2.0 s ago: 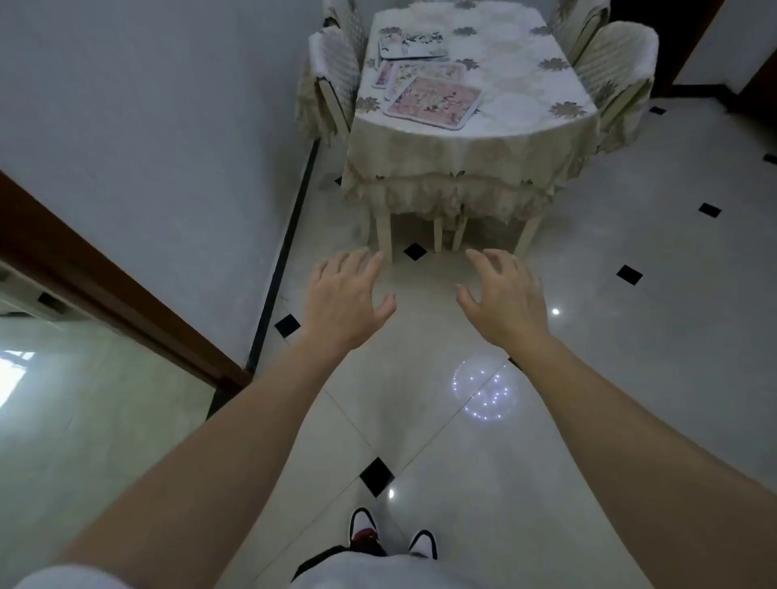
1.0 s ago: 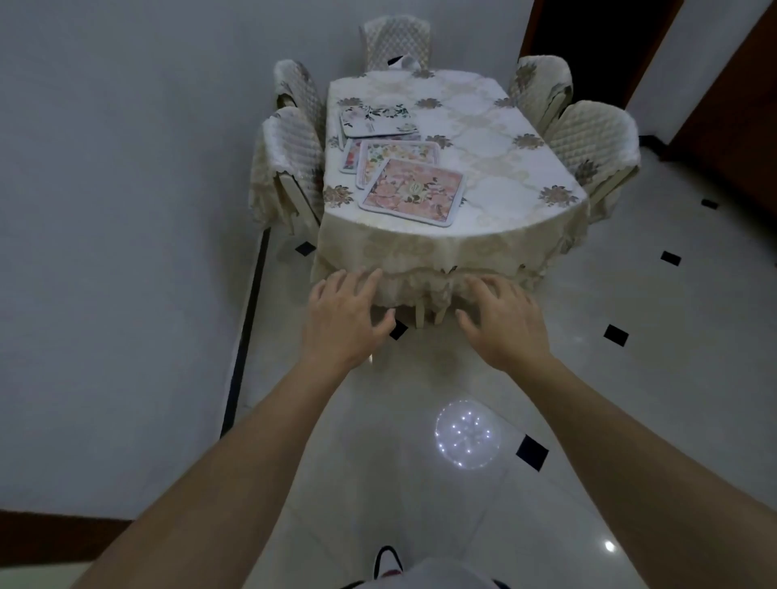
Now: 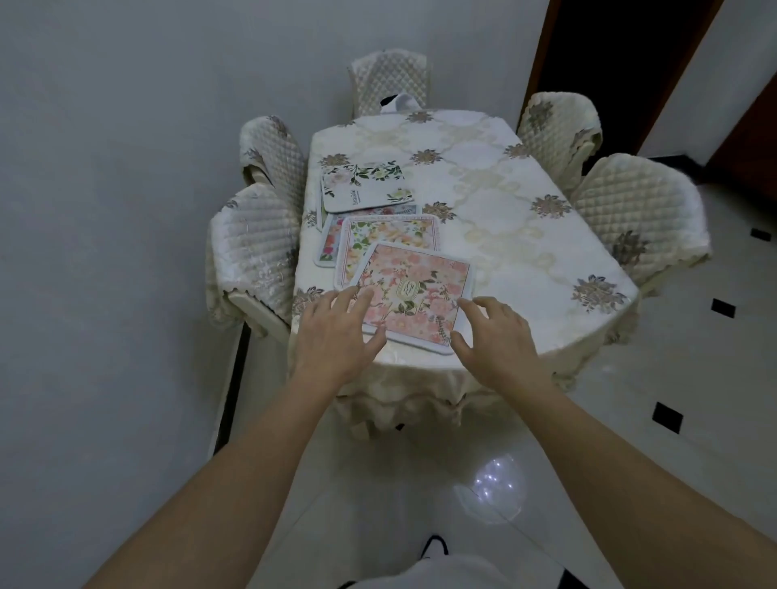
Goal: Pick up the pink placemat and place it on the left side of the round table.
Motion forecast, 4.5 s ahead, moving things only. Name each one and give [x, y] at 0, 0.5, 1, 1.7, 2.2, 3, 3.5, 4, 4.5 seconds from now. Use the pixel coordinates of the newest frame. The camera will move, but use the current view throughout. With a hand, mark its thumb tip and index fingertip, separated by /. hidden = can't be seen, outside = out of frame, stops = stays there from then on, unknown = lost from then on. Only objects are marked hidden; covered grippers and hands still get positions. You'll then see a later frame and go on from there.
pink floral placemat: [409, 291] [409, 291] [409, 291] [408, 291] [409, 292] [473, 227] [573, 284] [705, 363] outside
left hand: [380, 327]/[366, 294] [375, 277]/[363, 253] [372, 250]/[365, 238] [374, 269]/[359, 262] [369, 266]/[366, 270] [424, 191]/[425, 202] [534, 222]/[519, 234] [669, 273]/[653, 286] outside
right hand: [455, 335]/[463, 305] [440, 288]/[448, 267] [444, 263]/[459, 249] [463, 296]/[473, 298] [460, 290]/[460, 302] [540, 226]/[535, 240] [664, 322]/[651, 338] outside outside

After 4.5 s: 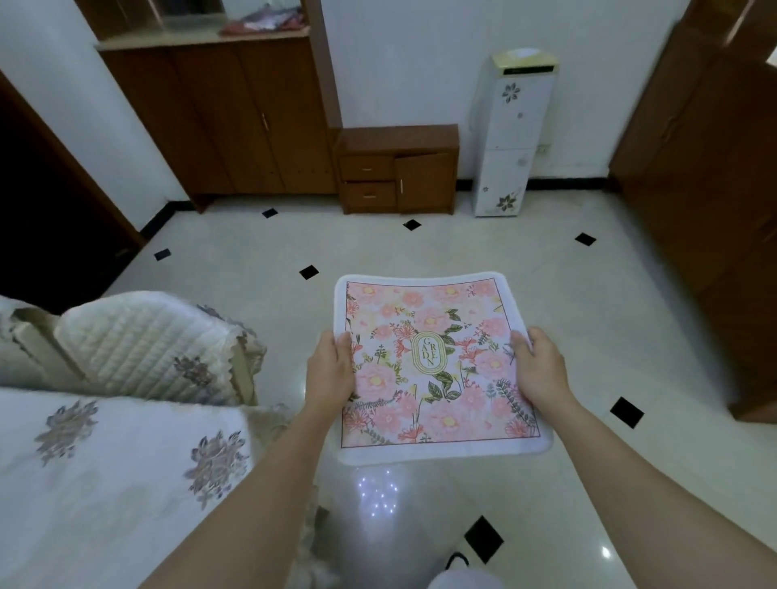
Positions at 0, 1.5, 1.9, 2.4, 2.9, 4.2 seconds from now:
pink floral placemat: [431, 357] [287, 193] [218, 175] [121, 215] [18, 321] [75, 478]
left hand: [343, 332]/[348, 348] [232, 192]/[239, 202] [166, 181]/[175, 190] [72, 227]/[87, 241] outside/[27, 362] [121, 506]/[134, 489]
right hand: [518, 333]/[513, 349] [322, 164]/[324, 174] [244, 146]/[249, 156] [125, 184]/[135, 194] outside outside/[17, 462]

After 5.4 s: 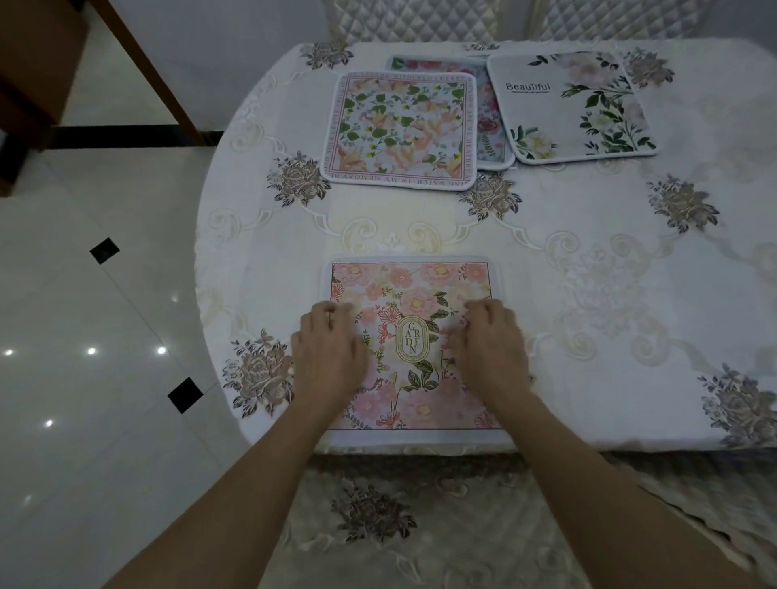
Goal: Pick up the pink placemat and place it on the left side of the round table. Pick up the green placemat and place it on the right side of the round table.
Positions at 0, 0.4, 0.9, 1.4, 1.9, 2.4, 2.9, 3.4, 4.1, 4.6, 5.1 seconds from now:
pink floral placemat: [413, 342] [408, 320] stops
left hand: [356, 337]/[346, 308] [383, 344]/[366, 303] [388, 334]/[375, 289] [402, 336]/[388, 273] [291, 463]/[257, 400] outside outside outside outside [118, 4]/outside [302, 16]/[329, 17]
right hand: [463, 327]/[472, 309] [440, 345]/[464, 303] [458, 329]/[481, 288] [463, 321]/[485, 259] [341, 426]/[338, 349] [93, 555]/[79, 474] outside outside outside [180, 31]/[207, 16] [331, 73]/[364, 73]

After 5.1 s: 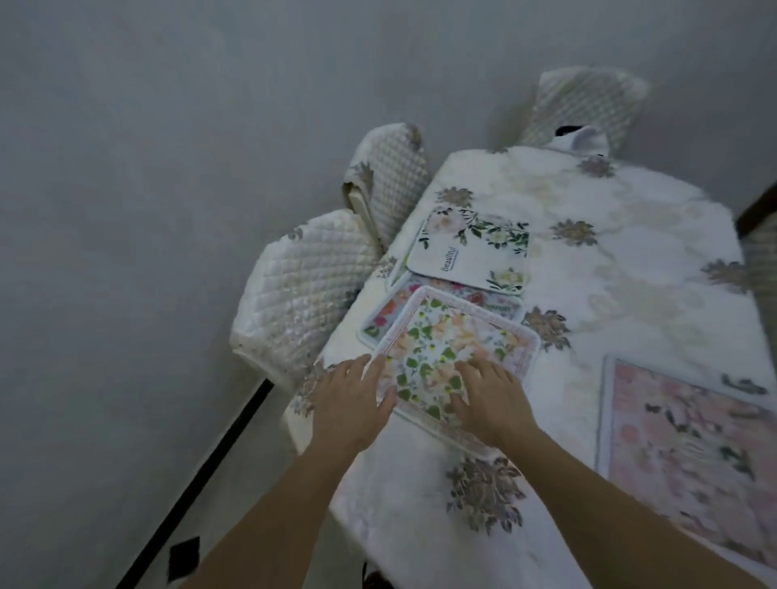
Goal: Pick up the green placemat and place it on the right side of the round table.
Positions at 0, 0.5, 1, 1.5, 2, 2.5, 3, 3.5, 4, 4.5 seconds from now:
green leaf-patterned placemat: [452, 362] [452, 362] [450, 365] [452, 367] [493, 337] [648, 422] outside outside hidden hidden
left hand: [392, 389]/[379, 365] [410, 340]/[404, 334] [408, 339]/[402, 335] [407, 323]/[407, 325] [429, 279]/[426, 296] [576, 325]/[565, 336] outside outside unknown
right hand: [453, 394]/[457, 365] [513, 390]/[535, 375] [515, 392]/[522, 401] [519, 370]/[515, 379] [588, 337]/[577, 354] outside outside unknown

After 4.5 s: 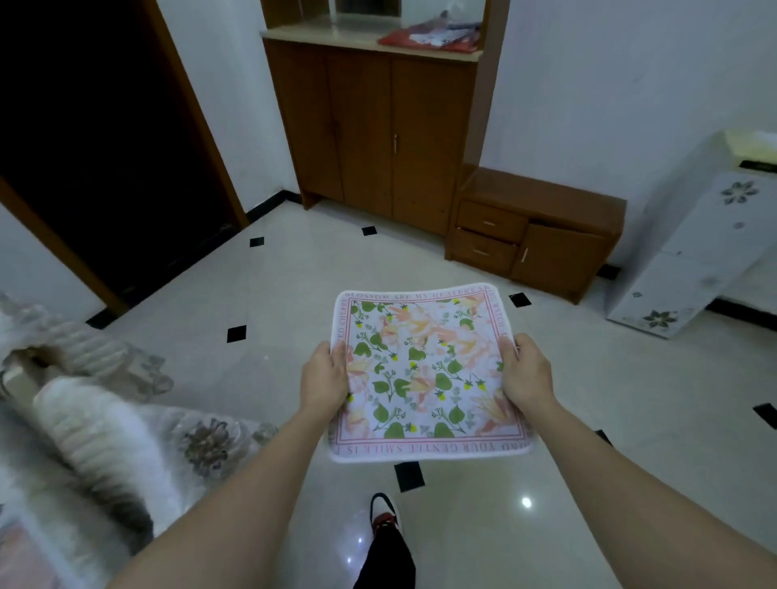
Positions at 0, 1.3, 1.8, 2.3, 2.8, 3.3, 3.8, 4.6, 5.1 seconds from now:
green leaf-patterned placemat: [424, 368] [223, 174] [117, 195] outside outside outside outside outside outside
left hand: [338, 341]/[344, 359] [167, 183]/[176, 197] [48, 219]/[65, 234] outside outside outside outside outside outside
right hand: [506, 340]/[506, 360] [257, 148]/[261, 159] [140, 170]/[148, 181] outside outside outside outside outside outside

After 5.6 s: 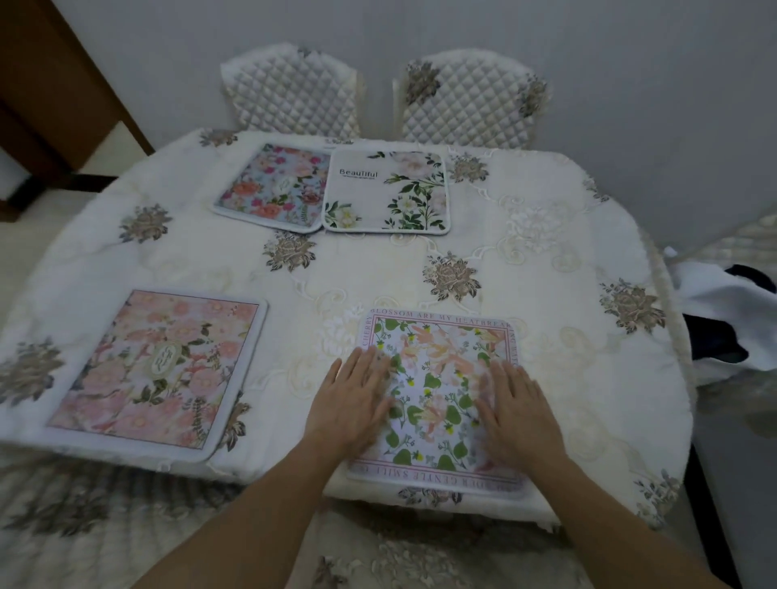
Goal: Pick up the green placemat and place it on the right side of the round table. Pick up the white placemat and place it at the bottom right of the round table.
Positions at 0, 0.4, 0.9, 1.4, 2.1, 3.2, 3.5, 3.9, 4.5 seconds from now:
left hand: [391, 394]/[385, 352] [365, 386]/[358, 347] [280, 424]/[265, 371] outside outside outside outside outside outside
right hand: [482, 399]/[499, 363] [463, 375]/[473, 336] [360, 387]/[362, 331] [49, 569]/[45, 498] outside outside outside outside outside

